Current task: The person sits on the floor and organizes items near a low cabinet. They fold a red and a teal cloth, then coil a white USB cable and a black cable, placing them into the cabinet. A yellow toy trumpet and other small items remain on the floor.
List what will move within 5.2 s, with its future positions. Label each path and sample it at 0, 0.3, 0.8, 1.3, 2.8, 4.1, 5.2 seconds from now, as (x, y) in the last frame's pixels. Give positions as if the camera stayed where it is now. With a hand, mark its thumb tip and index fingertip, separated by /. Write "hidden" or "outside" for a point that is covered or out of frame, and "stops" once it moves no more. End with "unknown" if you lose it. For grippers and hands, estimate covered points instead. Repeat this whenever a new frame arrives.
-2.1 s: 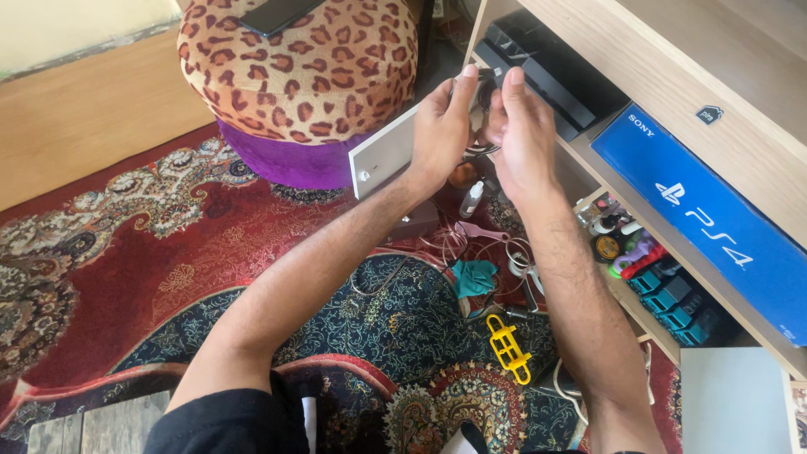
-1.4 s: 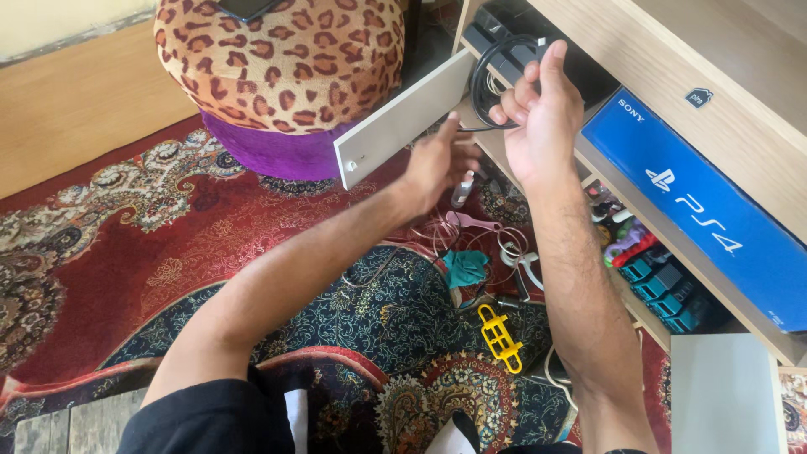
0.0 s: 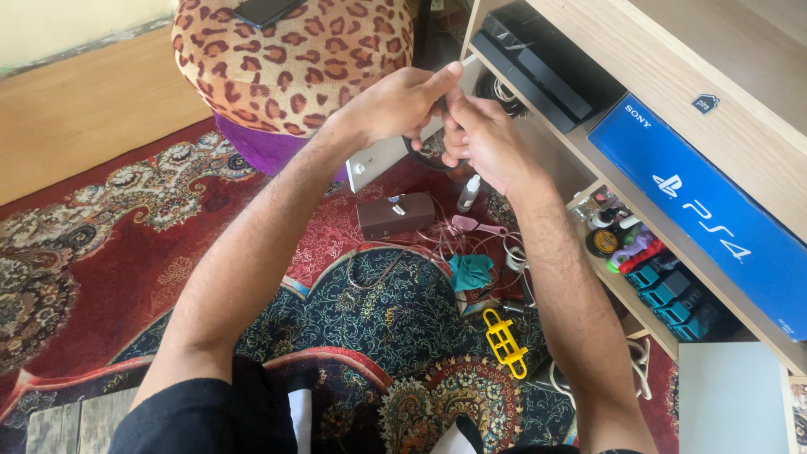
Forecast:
black USB cable: (435, 141) (433, 140) (436, 130) (439, 122) (495, 93) (529, 97) (486, 121)
left hand: (458, 65)/(458, 113) (460, 92)/(450, 124) (463, 105)/(446, 108) (454, 88)/(429, 100) (463, 52)/(463, 90) (468, 145)/(494, 157) (450, 106)/(459, 106)
right hand: (457, 87)/(455, 128) (465, 81)/(455, 123) (465, 91)/(463, 112) (462, 110)/(462, 106) (550, 54)/(524, 106) (593, 73)/(554, 96) (534, 84)/(514, 115)

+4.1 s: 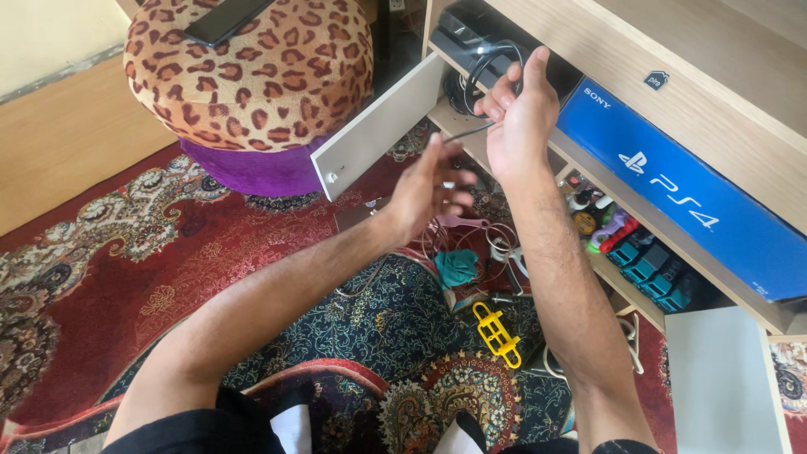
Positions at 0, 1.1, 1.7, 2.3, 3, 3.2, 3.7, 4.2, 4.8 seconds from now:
black USB cable: (489, 81) (448, 110) (437, 126) (441, 125) (412, 136) (415, 128) (432, 118) (445, 133) (452, 127)
left hand: (434, 137)/(464, 146) (411, 99)/(420, 98) (415, 64)/(436, 110) (438, 85)/(429, 127) (425, 98)/(405, 132) (414, 71)/(410, 119) (422, 65)/(427, 108) (436, 80)/(424, 125) (442, 78)/(444, 117)
right hand: (549, 49)/(514, 77) (490, 67)/(474, 102) (464, 83)/(462, 118) (463, 89)/(461, 112) (455, 125)/(453, 121) (454, 130)/(453, 126) (447, 124)/(455, 86) (471, 99)/(469, 133) (478, 77)/(481, 122)

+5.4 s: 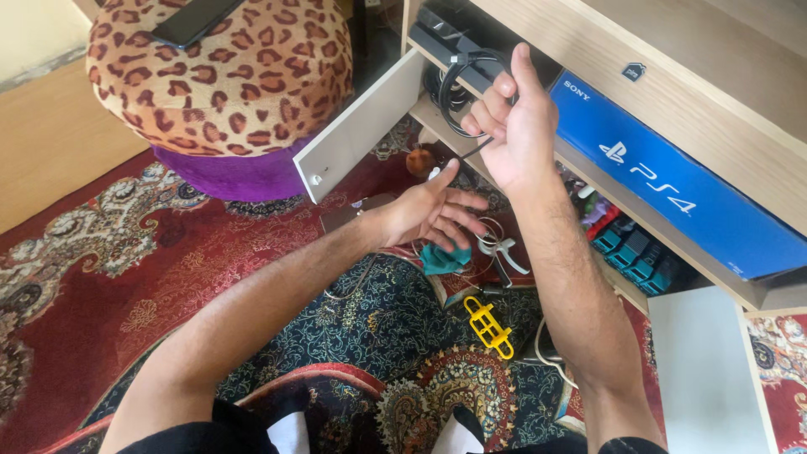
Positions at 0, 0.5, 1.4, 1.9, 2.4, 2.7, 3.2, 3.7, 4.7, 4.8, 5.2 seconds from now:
black USB cable: (472, 91) (471, 105) (438, 127) (442, 125) (419, 137) (426, 126) (440, 117) (446, 113) (471, 89) (470, 90) (467, 98)
left hand: (450, 164)/(482, 209) (419, 112)/(432, 103) (436, 90)/(451, 110) (461, 115)/(455, 123) (438, 116)/(424, 128) (433, 86)/(427, 111) (428, 75)/(443, 90) (432, 78)/(437, 104) (426, 143)/(447, 170) (419, 120)/(440, 138) (385, 63)/(400, 73)
right hand: (530, 45)/(512, 93) (526, 56)/(508, 103) (458, 90)/(456, 116) (458, 91)/(461, 115) (455, 123)/(445, 117) (459, 109)/(456, 111) (469, 88)/(445, 108) (483, 69)/(472, 112) (533, 48)/(511, 93) (534, 51)/(510, 94) (525, 59)/(503, 99)

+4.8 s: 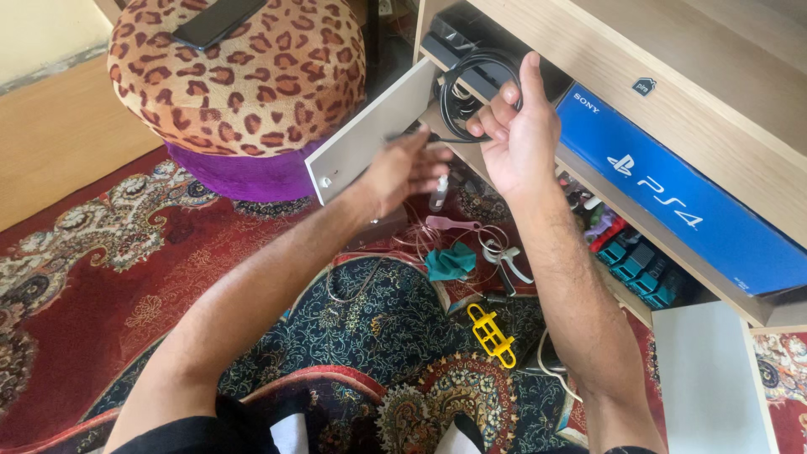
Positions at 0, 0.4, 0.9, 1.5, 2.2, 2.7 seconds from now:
black USB cable: (477, 96) (473, 104) (471, 107) (460, 109) (444, 124) (438, 132)
left hand: (425, 125)/(446, 143) (393, 67)/(408, 78) (437, 125)/(422, 125) (445, 109)/(411, 127) (404, 72)/(441, 81) (407, 77)/(413, 54)
right hand: (542, 58)/(516, 100) (532, 66)/(509, 105) (530, 67)/(506, 105) (514, 71)/(495, 113) (488, 76)/(480, 120) (471, 81)/(470, 126)

